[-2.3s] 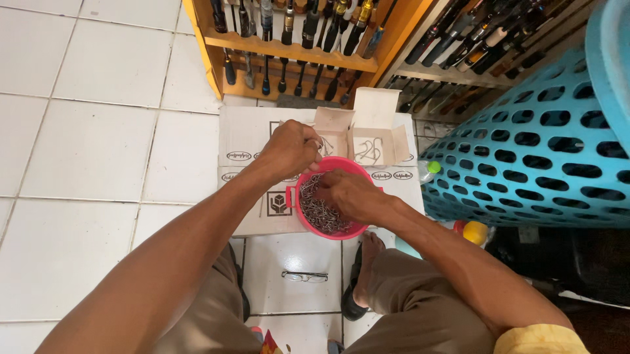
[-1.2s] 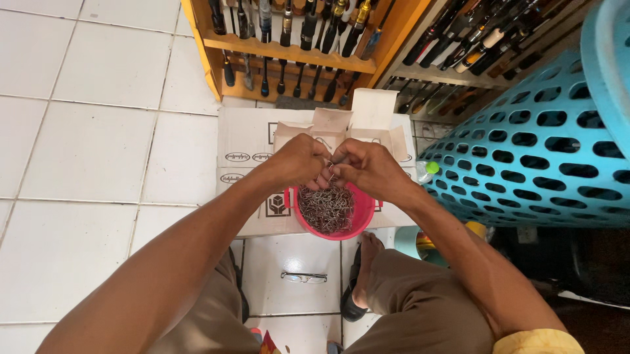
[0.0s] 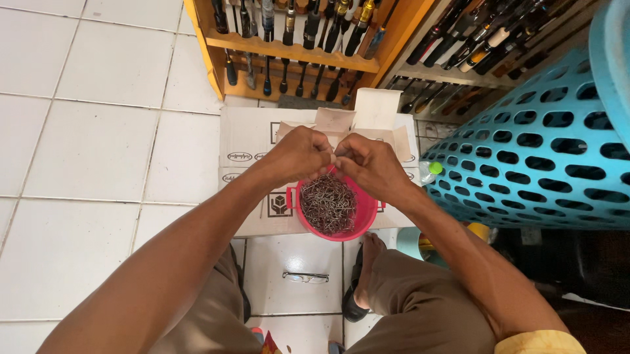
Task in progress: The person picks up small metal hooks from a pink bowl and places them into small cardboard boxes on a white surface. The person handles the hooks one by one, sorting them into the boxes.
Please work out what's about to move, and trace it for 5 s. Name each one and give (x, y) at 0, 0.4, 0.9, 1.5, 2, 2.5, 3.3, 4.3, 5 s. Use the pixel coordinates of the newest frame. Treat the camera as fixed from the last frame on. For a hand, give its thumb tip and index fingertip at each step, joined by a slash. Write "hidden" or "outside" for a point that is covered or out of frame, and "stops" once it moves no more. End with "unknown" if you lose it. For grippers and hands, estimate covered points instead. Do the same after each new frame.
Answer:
left hand: (331, 160)/(332, 165) (288, 130)/(294, 136) (286, 129)/(292, 134) (296, 131)/(303, 133) (296, 145)/(302, 146) (299, 151)/(308, 152) (314, 153)/(324, 158) (299, 163)/(304, 152) (296, 158)/(304, 142)
right hand: (338, 163)/(332, 155) (341, 158)/(335, 153) (344, 159)/(337, 157) (335, 213)/(319, 208) (340, 209)/(333, 210) (335, 204)/(330, 209) (339, 187)/(334, 185) (341, 186)/(337, 192) (342, 186)/(337, 192)

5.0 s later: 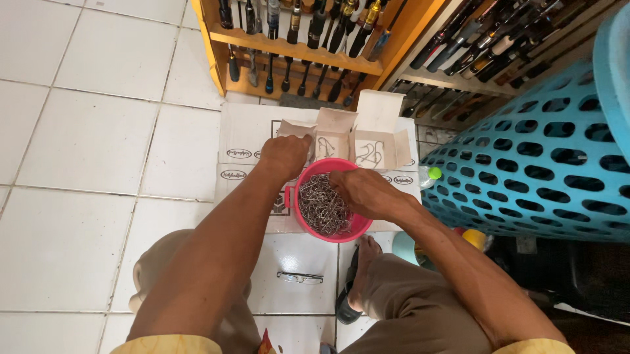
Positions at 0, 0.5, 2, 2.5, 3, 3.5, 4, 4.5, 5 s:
small silver metal hook: hidden hidden hidden hidden (333, 164) (338, 162) (329, 144) stops
small silver metal hook: hidden hidden hidden hidden (342, 166) (344, 163) (344, 146) (350, 144) hidden
left hand: (296, 157)/(304, 141) (298, 156)/(303, 145) (295, 153)/(296, 156) (311, 147)/(316, 155) (331, 154)/(335, 160) (335, 166)/(343, 161) (315, 141)/(326, 141) (313, 144)/(323, 145) (312, 148)/(323, 145)
right hand: (341, 187)/(336, 193) (340, 188)/(338, 192) (342, 188)/(337, 191) (347, 178)/(339, 181) (349, 168)/(338, 166) (348, 164)/(341, 154) (358, 147)/(348, 143) (355, 146)/(345, 137) (339, 192)/(326, 190)

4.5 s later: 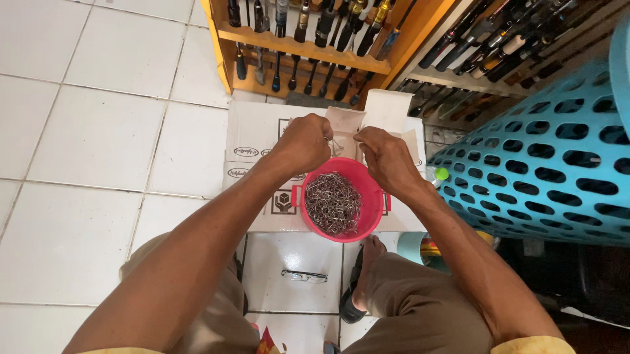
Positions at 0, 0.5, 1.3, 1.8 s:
left hand: (320, 143)/(331, 144) (320, 147)/(330, 144) (319, 150)/(331, 148) (325, 156)/(332, 157)
right hand: (362, 145)/(352, 137) (346, 192)/(333, 190) (354, 192)/(344, 191) (351, 185)/(346, 181)

